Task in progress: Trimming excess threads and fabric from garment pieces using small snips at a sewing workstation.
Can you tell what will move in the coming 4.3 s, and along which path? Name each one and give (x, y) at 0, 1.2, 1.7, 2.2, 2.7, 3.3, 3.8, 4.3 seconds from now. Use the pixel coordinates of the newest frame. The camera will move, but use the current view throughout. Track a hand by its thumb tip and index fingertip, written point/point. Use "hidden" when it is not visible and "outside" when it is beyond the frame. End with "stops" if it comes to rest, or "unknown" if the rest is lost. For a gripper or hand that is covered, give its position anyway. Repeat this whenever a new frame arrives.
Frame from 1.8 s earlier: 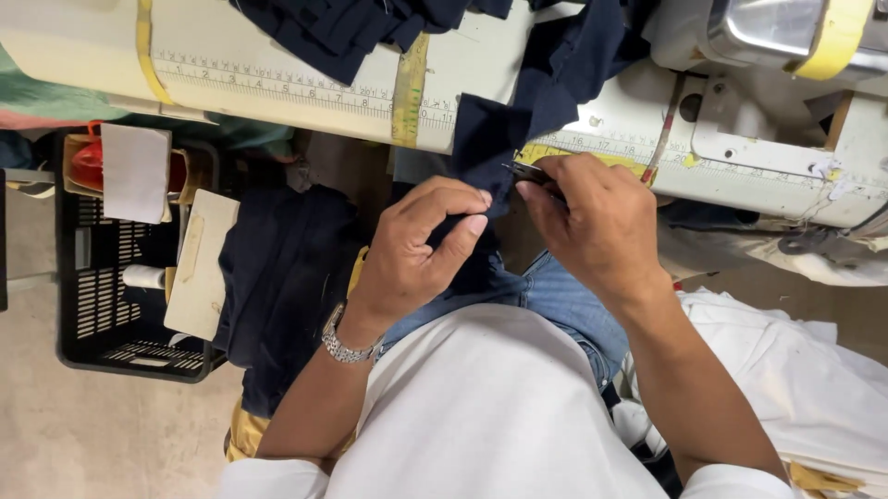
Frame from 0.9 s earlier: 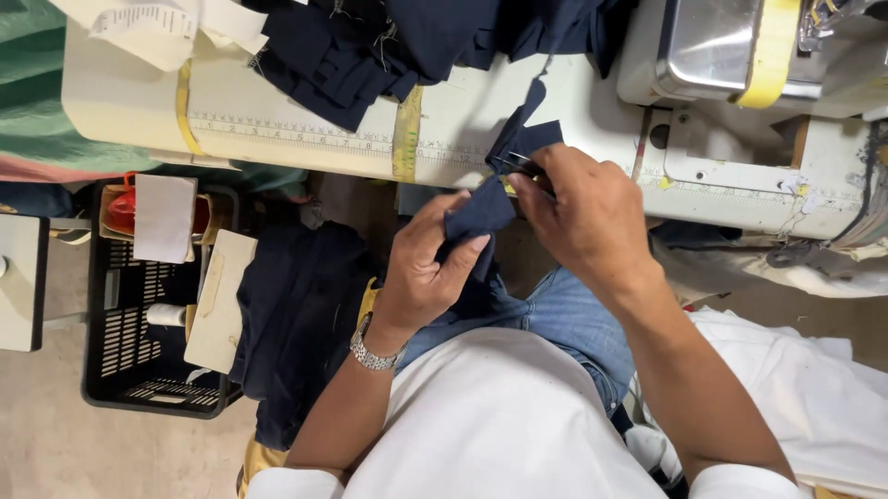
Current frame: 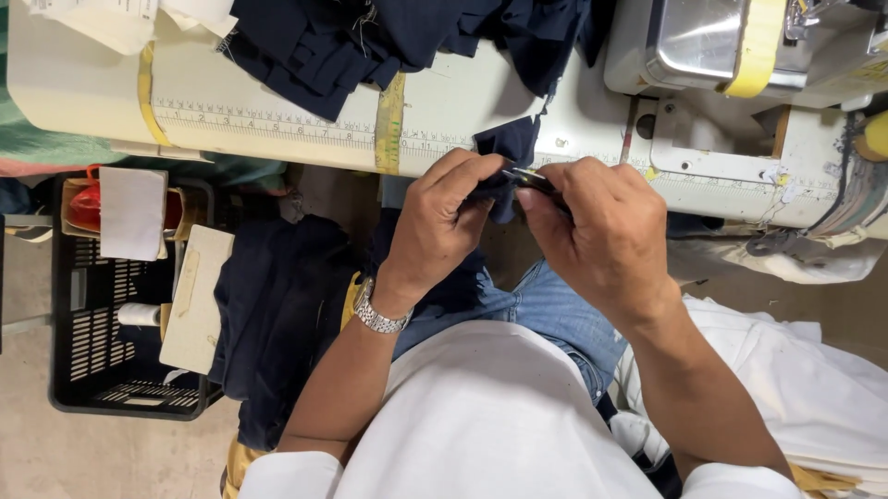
small black thread snips: (533, 182) (561, 149) (600, 146) (621, 131) (532, 144) (660, 205) (499, 200) (548, 109)
bunch of navy fabric pieces: (497, 169) (501, 209) (519, 177) (452, 267) (461, 276) (461, 276) hidden hidden
bunch of navy fabric pieces: hidden (550, 76) (550, 76) (550, 76) (550, 76) (556, 115) (491, 239) (485, 258)
left hand: (494, 187)/(511, 164) (507, 223)/(519, 186) (505, 192)/(522, 159) (440, 289)/(461, 248) (457, 267)/(465, 228) (548, 121)/(552, 128) (479, 228)/(490, 220) (493, 230)/(496, 225)
right hand: (533, 190)/(542, 184) (552, 155)/(568, 148) (590, 162)/(605, 157) (609, 137)/(628, 138) (518, 154)/(530, 121) (635, 214)/(640, 188) (500, 213)/(509, 197) (533, 133)/(564, 87)

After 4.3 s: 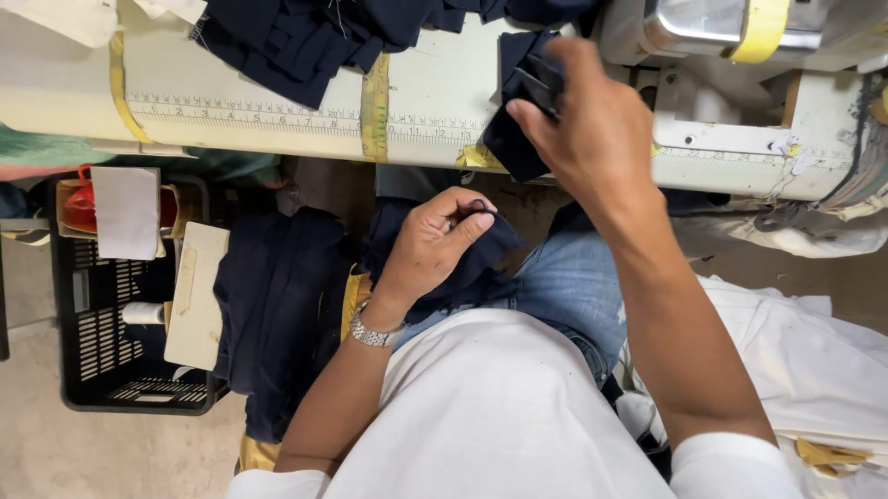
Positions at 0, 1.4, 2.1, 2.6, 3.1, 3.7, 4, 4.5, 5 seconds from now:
small black thread snips: (542, 80) (537, 193) (479, 190) (480, 199) (524, 143) (495, 148) (465, 143) (513, 33) (562, 125)
bunch of navy fabric pieces: (479, 243) (512, 196) (444, 243) (445, 244) (456, 211) (422, 215) (423, 217) (419, 240) (378, 254)
bunch of navy fabric pieces: hidden hidden hidden hidden hidden hidden hidden (475, 73) (494, 117)
left hand: (488, 213)/(491, 208) (509, 211)/(512, 164) (439, 239)/(439, 227) (439, 241)/(444, 201) (451, 205)/(467, 182) (419, 213)/(427, 205) (408, 224)/(419, 215) (451, 277)/(455, 249) (491, 176)/(480, 118)
right hand: (527, 107)/(558, 56) (535, 205)/(543, 188) (485, 205)/(499, 187) (475, 207)/(485, 195) (525, 151)/(537, 146) (503, 152)/(509, 151) (480, 146)/(485, 153) (501, 58)/(521, 15) (512, 143)/(527, 116)

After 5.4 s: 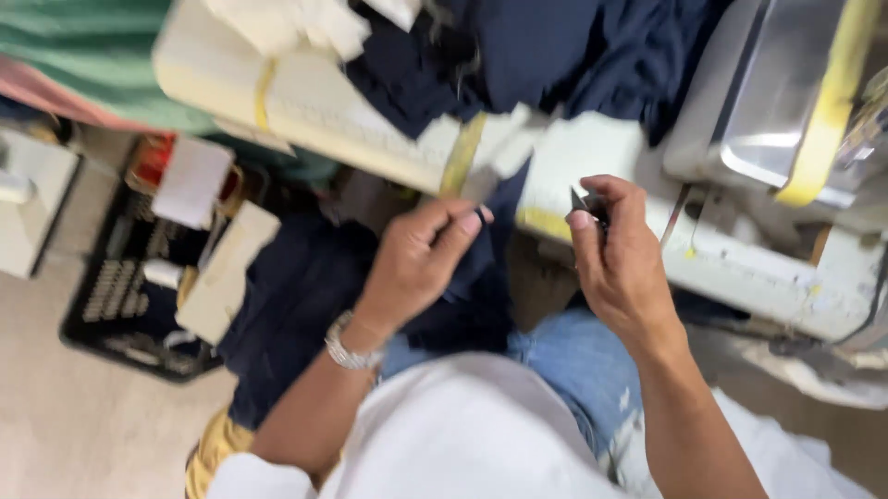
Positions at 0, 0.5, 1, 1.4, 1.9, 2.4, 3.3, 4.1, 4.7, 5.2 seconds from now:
small black thread snips: (588, 207) (522, 224) (574, 194) (603, 227) (561, 227) (596, 249) (620, 156) (564, 265) (551, 237) (569, 207)
bunch of navy fabric pieces: (488, 229) (490, 234) (506, 258) (529, 211) (513, 241) (519, 239) (470, 279) hidden hidden hidden
bunch of navy fabric pieces: hidden hidden hidden hidden hidden hidden (529, 183) (545, 241) (536, 233) (523, 255)
left hand: (479, 215)/(491, 216) (505, 233)/(503, 180) (520, 257)/(529, 243) (535, 222)/(544, 193) (497, 241)/(523, 210) (492, 238)/(537, 222) (474, 319)/(497, 300) (562, 230)/(582, 221) (530, 247)/(542, 195) (504, 280)/(521, 255)
right hand: (579, 209)/(585, 184) (518, 233)/(531, 221) (576, 204)/(583, 199) (592, 232)/(597, 233) (552, 232)/(571, 227) (587, 252)/(603, 245) (619, 172)/(640, 169) (572, 271)/(572, 259) (556, 244)/(564, 243) (566, 218)/(584, 214)

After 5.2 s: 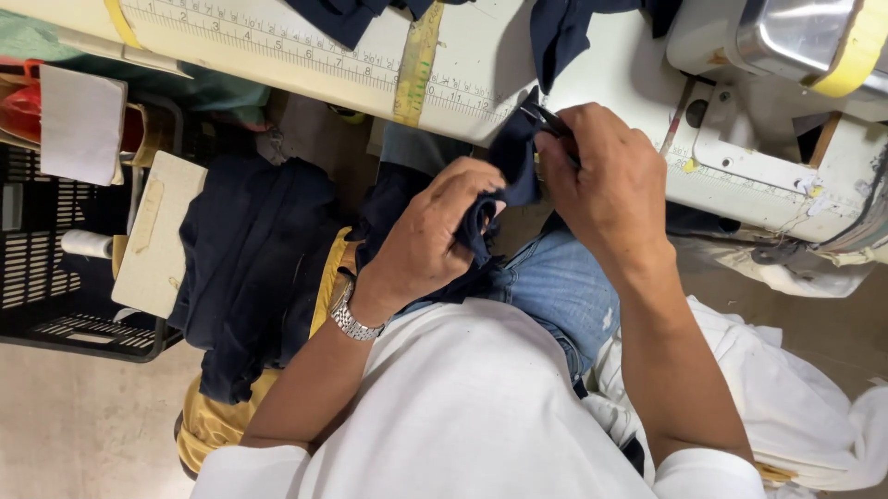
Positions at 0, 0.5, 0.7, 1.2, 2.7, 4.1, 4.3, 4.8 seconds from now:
small black thread snips: (551, 123) (596, 139) (566, 120) (587, 159) (545, 173) (604, 155) (585, 186) (592, 75)
bunch of navy fabric pieces: (499, 187) (500, 157) (503, 172) (508, 166) (515, 190) (427, 230) hidden hidden
navy fabric piece: hidden hidden hidden hidden hidden (549, 122) (538, 157) (477, 156)
folded navy fabric pieces: hidden hidden hidden hidden hidden (618, 63) (618, 63) (578, 49)
left hand: (485, 228)/(501, 192) (498, 162)/(512, 132) (504, 187)/(516, 164) (505, 166)/(527, 137) (545, 195)/(556, 155) (486, 295)/(472, 212) (511, 213)/(509, 171) (461, 147)/(477, 135)
right hand: (549, 138)/(569, 130) (593, 153)/(598, 162) (563, 135)/(584, 132) (579, 172)/(580, 165) (557, 177)/(561, 183) (577, 162)/(588, 141) (556, 189)/(564, 166) (572, 88)/(591, 46)

